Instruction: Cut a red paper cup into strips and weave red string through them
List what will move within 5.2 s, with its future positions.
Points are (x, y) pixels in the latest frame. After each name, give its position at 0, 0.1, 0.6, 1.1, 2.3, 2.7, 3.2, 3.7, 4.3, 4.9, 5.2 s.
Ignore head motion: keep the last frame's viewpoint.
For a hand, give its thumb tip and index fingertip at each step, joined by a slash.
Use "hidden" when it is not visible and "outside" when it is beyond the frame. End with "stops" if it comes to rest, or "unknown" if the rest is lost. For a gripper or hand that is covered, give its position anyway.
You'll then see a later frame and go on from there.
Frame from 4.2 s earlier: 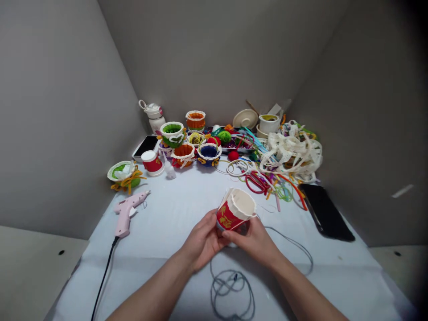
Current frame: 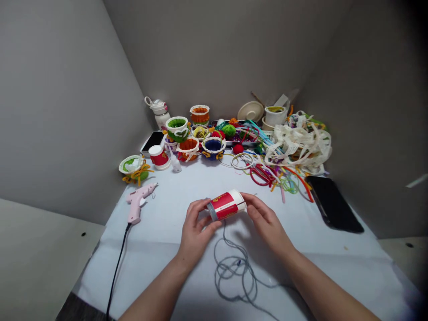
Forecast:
red paper cup cut into strips: (226, 205) (226, 205) (222, 204) (222, 205) (242, 249) (240, 245) (229, 222) (231, 237) (234, 222) (226, 214) (230, 221)
left hand: (220, 221)/(210, 203) (220, 221)/(211, 203) (215, 217)/(206, 199) (213, 217)/(205, 197) (223, 246)/(232, 224) (219, 239)/(228, 223) (220, 229)/(218, 205) (218, 233)/(222, 215) (223, 233)/(218, 208) (213, 225)/(212, 203) (218, 231)/(217, 207)
right hand: (246, 204)/(235, 196) (245, 206)/(234, 197) (239, 238)/(235, 203) (255, 261)/(248, 207) (235, 236)/(227, 250) (233, 224)/(227, 235) (228, 225)/(229, 238) (241, 217)/(225, 219) (232, 220)/(224, 226) (262, 219)/(245, 214) (234, 214)/(231, 222)

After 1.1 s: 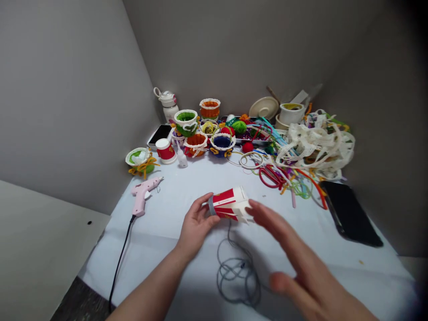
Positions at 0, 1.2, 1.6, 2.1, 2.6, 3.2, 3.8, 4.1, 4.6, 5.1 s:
red paper cup cut into strips: (229, 205) (250, 254) (248, 249) (236, 223) (238, 239) (242, 224) (234, 215) (237, 223) (236, 215) (230, 217)
left hand: (219, 216)/(211, 195) (229, 248)/(239, 225) (225, 241)/(235, 224) (227, 229)/(224, 204) (224, 233)/(228, 215) (229, 234)/(225, 207) (219, 225)/(218, 202) (224, 232)/(224, 207) (226, 224)/(221, 209) (229, 225)/(218, 208)
right hand: (265, 269)/(261, 210) (244, 241)/(234, 254) (243, 227)/(234, 238) (237, 227)/(236, 241) (251, 220)/(232, 220) (241, 222)/(231, 228) (276, 225)/(255, 218) (244, 216)/(239, 224) (229, 226)/(232, 230) (230, 217)/(224, 215)

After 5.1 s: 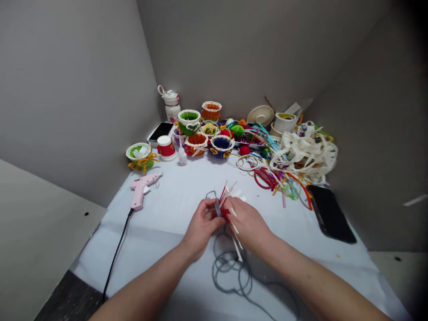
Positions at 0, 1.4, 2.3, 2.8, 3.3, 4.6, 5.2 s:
red paper cup cut into strips: (228, 213) (227, 214) (223, 209) (220, 206) (220, 197) stops

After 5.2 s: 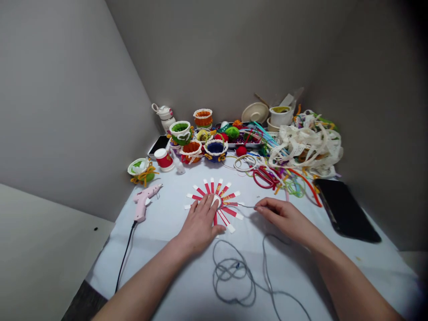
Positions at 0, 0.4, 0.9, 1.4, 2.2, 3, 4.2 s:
left hand: (220, 224)/(219, 201) (204, 202)/(212, 208) (217, 206)/(220, 202) (215, 206)/(221, 203) (214, 207)/(212, 193) (209, 217)/(208, 204) (215, 205)/(216, 195)
right hand: (254, 208)/(255, 214) (254, 208)/(255, 213) (255, 207)/(257, 212) (243, 208)/(236, 197) (218, 202)/(205, 194) (213, 207)/(207, 202) (231, 203)/(223, 198)

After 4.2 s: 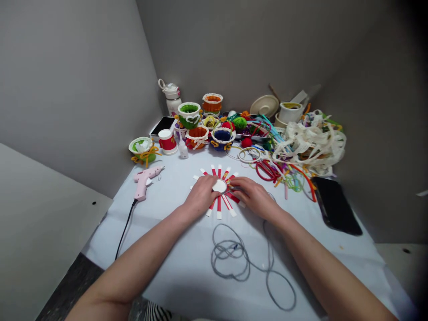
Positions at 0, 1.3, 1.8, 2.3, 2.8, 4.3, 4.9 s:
red paper cup cut into strips: (219, 188) (223, 187) (222, 189) (221, 193) (220, 194) (221, 192) (220, 198)
long gray string: (233, 255) (233, 254) (230, 256) (225, 260) (232, 259) (233, 259) (227, 259)
left hand: (218, 191)/(220, 181) (222, 188)/(228, 186) (222, 190)/(227, 187) (220, 195)/(224, 192) (219, 196)/(224, 192) (221, 198)/(225, 193) (219, 202)/(225, 198)
right hand: (234, 190)/(227, 185) (232, 208)/(230, 213) (226, 222)/(224, 229) (227, 237)/(219, 233) (236, 211)/(238, 217) (242, 206)/(237, 206) (233, 240)/(226, 239)

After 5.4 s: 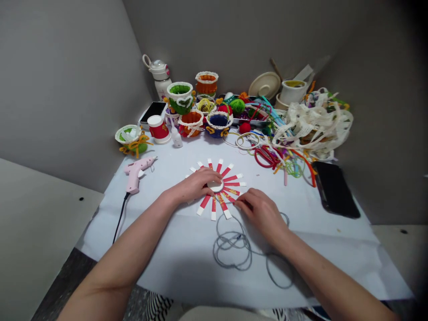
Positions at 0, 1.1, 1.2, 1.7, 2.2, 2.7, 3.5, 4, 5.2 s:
long gray string: (233, 247) (228, 238) (225, 239) (283, 196) (315, 211) (311, 208) (315, 211) stops
left hand: (216, 192)/(222, 188) (215, 183)/(221, 182) (215, 184)/(221, 183) (214, 183)/(222, 183) (213, 182)/(221, 182) (212, 182)/(220, 180) (217, 188)/(220, 182) (216, 192)/(220, 188) (215, 195)/(228, 188)
right hand: (238, 199)/(239, 205) (234, 204)/(233, 197) (226, 220)/(227, 210) (282, 207)/(278, 199) (223, 187)/(224, 192) (229, 192)/(224, 195) (243, 216)/(235, 217) (234, 187)/(236, 193) (241, 221)/(235, 219)

